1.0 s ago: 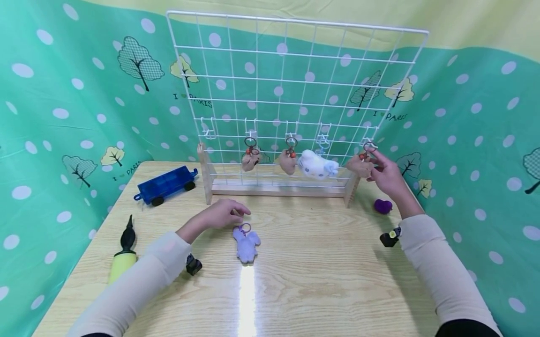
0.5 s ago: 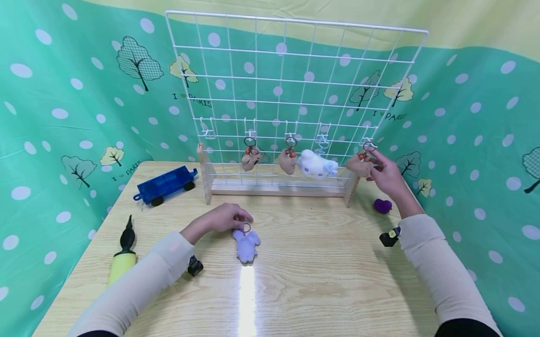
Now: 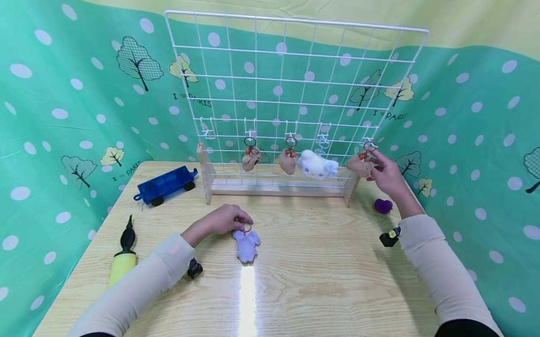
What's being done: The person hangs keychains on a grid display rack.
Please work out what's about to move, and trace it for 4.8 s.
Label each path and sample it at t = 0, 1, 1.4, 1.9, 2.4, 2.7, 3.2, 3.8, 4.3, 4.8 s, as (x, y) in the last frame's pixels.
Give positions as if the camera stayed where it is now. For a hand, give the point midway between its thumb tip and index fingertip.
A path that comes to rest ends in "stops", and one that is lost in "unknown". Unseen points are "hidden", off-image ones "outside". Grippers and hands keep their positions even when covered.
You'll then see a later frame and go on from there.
purple plush bunny keychain: (246, 246) (245, 246) (245, 245) (245, 246) (245, 246) (242, 239) (232, 219) (225, 197) (215, 177) (212, 164)
left hand: (245, 228) (240, 229) (241, 228) (238, 232) (235, 226) (232, 217) (223, 201) (215, 180) (204, 155) (199, 139)

